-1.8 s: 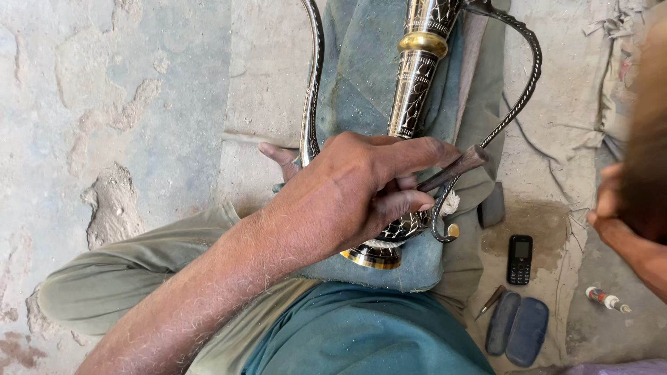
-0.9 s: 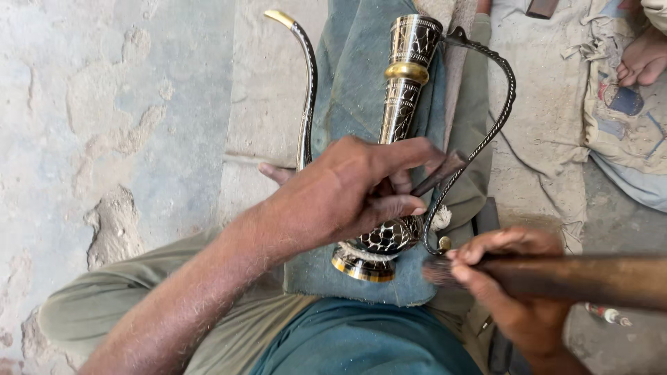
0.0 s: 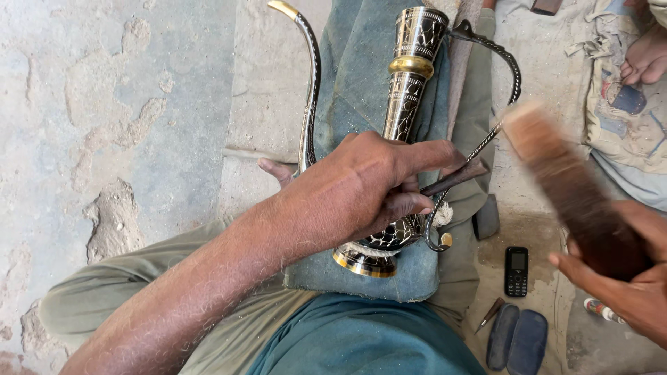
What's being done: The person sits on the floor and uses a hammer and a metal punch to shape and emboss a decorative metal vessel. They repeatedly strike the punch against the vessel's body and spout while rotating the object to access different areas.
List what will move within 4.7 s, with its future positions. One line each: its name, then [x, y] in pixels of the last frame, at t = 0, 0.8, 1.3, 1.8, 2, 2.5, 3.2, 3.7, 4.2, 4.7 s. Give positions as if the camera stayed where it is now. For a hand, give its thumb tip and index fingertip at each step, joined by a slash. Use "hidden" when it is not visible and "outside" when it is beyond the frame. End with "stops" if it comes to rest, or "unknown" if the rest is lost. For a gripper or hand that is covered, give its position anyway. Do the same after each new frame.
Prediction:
metal punch: [454, 178] [458, 185] [455, 182] [451, 180] [453, 179] [449, 180] [451, 178] [448, 180] [444, 181] [441, 180]
wooden mallet stick: [575, 190] [635, 214] [634, 190] [571, 204] [580, 204] [634, 248] [610, 185] [638, 179] [631, 250] [624, 266]
left hand: [437, 206]/[461, 154] [437, 212]/[473, 156] [433, 210]/[472, 149] [429, 211]/[465, 152] [426, 209]/[462, 154] [425, 209]/[467, 151] [423, 203]/[456, 154] [420, 202]/[459, 153] [421, 201]/[451, 156] [417, 200]/[448, 156]
right hand: [564, 258]/[586, 250] [575, 261]/[593, 253] [565, 250]/[590, 237] [561, 264]/[578, 246] [559, 261]/[572, 222] [572, 254]/[590, 230] [563, 261]/[593, 229] [564, 248]/[591, 232] [631, 224]/[621, 210] [584, 236]/[607, 242]

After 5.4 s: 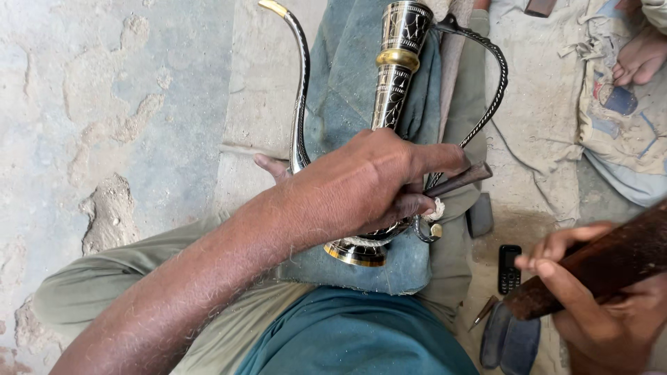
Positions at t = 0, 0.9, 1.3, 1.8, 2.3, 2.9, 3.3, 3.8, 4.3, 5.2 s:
wooden mallet stick: [594, 266] [621, 185] [629, 177] [625, 192] [619, 217] [609, 175] [563, 195] [574, 189] [631, 205] [564, 209]
left hand: [439, 209]/[465, 158] [432, 211]/[465, 161] [442, 205]/[467, 161] [434, 211]/[464, 161] [448, 212]/[469, 163] [442, 209]/[471, 158] [441, 208]/[468, 158] [440, 210]/[467, 164] [444, 214]/[473, 165] [443, 214]/[463, 173]
right hand: [529, 268]/[549, 244] [559, 241]/[568, 200] [563, 240]/[581, 200] [566, 248]/[567, 203] [564, 241]/[576, 202] [564, 238]/[576, 210] [565, 242]/[564, 205] [565, 247]/[576, 212] [574, 246]/[590, 224] [578, 250]/[585, 213]

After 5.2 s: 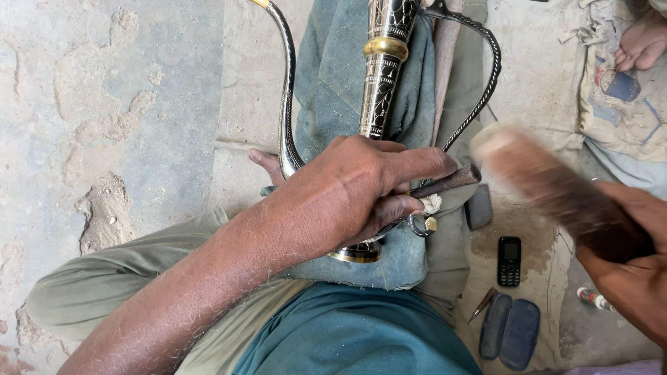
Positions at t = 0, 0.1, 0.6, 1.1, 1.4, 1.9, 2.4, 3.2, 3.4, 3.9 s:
metal punch: [445, 183] [446, 180] [441, 177] [436, 178] [449, 189] [450, 188] [452, 187] [447, 175] [422, 175] [435, 179]
wooden mallet stick: [563, 196] [628, 223] [625, 251] [638, 211] [581, 182] [585, 198] [588, 203] [631, 247] [614, 165] [626, 134]
left hand: [429, 206]/[448, 164] [427, 206]/[451, 162] [416, 206]/[435, 165] [423, 210]/[435, 167] [431, 214]/[456, 170] [430, 215]/[456, 171] [426, 216]/[453, 171] [426, 207]/[441, 166] [409, 206]/[414, 173] [418, 206]/[438, 163]
right hand: [579, 237]/[584, 199] [576, 229]/[590, 193] [580, 226]/[596, 224] [583, 233]/[604, 208] [572, 246]/[586, 215] [577, 255]/[588, 218] [575, 245]/[588, 213] [579, 240]/[597, 210] [572, 239]/[581, 227] [587, 227]/[592, 198]

